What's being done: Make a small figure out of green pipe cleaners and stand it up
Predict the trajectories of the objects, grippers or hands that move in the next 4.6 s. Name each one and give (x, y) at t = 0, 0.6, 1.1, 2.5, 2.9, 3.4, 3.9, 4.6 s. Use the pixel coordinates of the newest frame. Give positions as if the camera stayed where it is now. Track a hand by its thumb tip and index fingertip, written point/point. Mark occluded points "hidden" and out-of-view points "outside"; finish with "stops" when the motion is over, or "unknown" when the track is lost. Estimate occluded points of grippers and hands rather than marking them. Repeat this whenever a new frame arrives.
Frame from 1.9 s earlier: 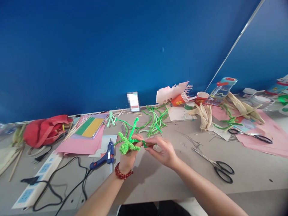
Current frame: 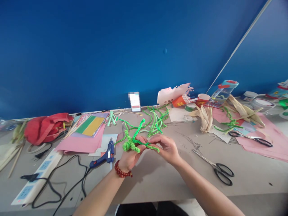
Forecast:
green pipe cleaner figure: (133, 141) (130, 145) (130, 141) (132, 140) (133, 140) (132, 143) (131, 139) (116, 130)
left hand: (145, 146)/(143, 145) (144, 145)/(142, 145) (142, 141)/(140, 141) (145, 142)/(142, 141) (146, 143)/(144, 142) (145, 144)/(144, 145) (143, 141)/(142, 141) (129, 133)/(130, 135)
right hand: (150, 145)/(149, 144) (149, 146)/(150, 148) (148, 146)/(147, 140) (149, 145)/(149, 142) (151, 145)/(147, 144) (150, 145)/(149, 146) (150, 144)/(149, 142) (163, 134)/(161, 132)

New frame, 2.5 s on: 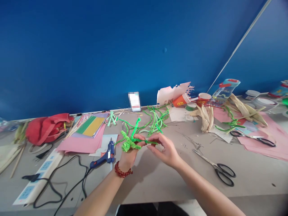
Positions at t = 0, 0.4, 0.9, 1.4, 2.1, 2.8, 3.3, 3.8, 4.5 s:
green pipe cleaner figure: (131, 140) (132, 141) (132, 144) (130, 139) (115, 130) (107, 125) (82, 129) (92, 128) (110, 127)
left hand: (144, 143)/(142, 141) (145, 144)/(144, 143) (145, 145)/(144, 145) (142, 141)/(142, 141) (128, 134)/(130, 136) (116, 130)/(118, 129) (98, 130)/(100, 126) (104, 130)/(107, 126) (121, 132)/(124, 129)
right hand: (149, 146)/(149, 142) (151, 145)/(146, 145) (150, 145)/(148, 146) (150, 144)/(148, 142) (163, 134)/(161, 132) (161, 118)/(161, 114) (169, 111)/(165, 113) (173, 111)/(168, 112) unknown

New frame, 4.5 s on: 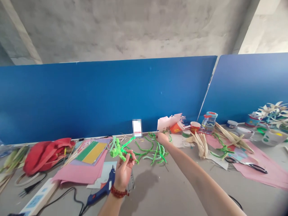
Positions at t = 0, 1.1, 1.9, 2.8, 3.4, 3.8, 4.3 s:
green pipe cleaner figure: (120, 149) (129, 152) (99, 151) (116, 152) (139, 154) (144, 155) (141, 151)
bright green pipe cleaner: hidden hidden hidden (152, 120) (168, 171) (155, 173) (151, 163)
left hand: (129, 155)/(131, 152) (137, 158)/(138, 156) (109, 150)/(110, 148) (126, 154)/(128, 152) (146, 160)/(148, 160) (149, 164)/(152, 164) (146, 159)/(149, 159)

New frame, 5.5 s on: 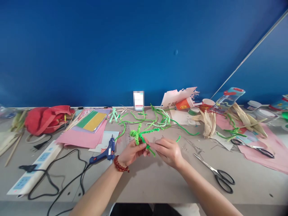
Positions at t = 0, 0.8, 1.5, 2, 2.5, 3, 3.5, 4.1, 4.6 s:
green pipe cleaner figure: (139, 135) (138, 137) (137, 138) (138, 138) (134, 143) (134, 144) (135, 137) (135, 144) (137, 144)
bright green pipe cleaner: (177, 140) (180, 147) (179, 146) (181, 146) (171, 157) (162, 168) (147, 177) (152, 170) (151, 120)
right hand: (156, 146)/(149, 146) (154, 150)/(150, 149) (155, 147)/(151, 147) (156, 148)/(151, 147) (156, 147)/(152, 148) (153, 145)/(151, 149) (153, 147)/(148, 143) (153, 148)/(153, 149) (152, 144)/(156, 147)

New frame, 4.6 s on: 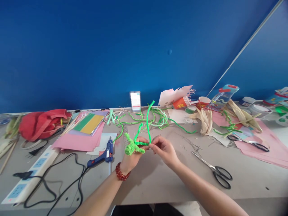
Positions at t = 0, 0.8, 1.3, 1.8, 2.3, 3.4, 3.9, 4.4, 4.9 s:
green pipe cleaner figure: (134, 145) (134, 146) (133, 145) (130, 144) (131, 150) (100, 178) (96, 176) (122, 152) (129, 148)
bright green pipe cleaner: (148, 120) (146, 123) (152, 148) (150, 150) (144, 170) (123, 206) (128, 196) (136, 160) (147, 163)
blue hot glue gun: (106, 154) (106, 154) (106, 154) (106, 154) (106, 154) (106, 154) (117, 131) (146, 123) (161, 130)
right hand: (150, 144)/(153, 147) (151, 143)/(153, 146) (155, 145)/(150, 145) (149, 153)/(147, 147) (150, 149)/(150, 151) unknown

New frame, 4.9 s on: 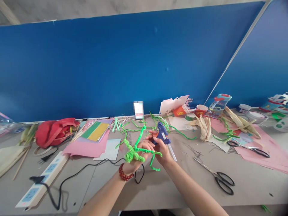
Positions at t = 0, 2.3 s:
green pipe cleaner figure: (135, 151) (89, 157)
bright green pipe cleaner: (151, 165) (97, 187)
blue hot glue gun: (162, 136) (122, 141)
left hand: (151, 153)/(153, 151) (102, 152)/(102, 154)
right hand: (155, 137)/(151, 132) (117, 149)/(121, 151)

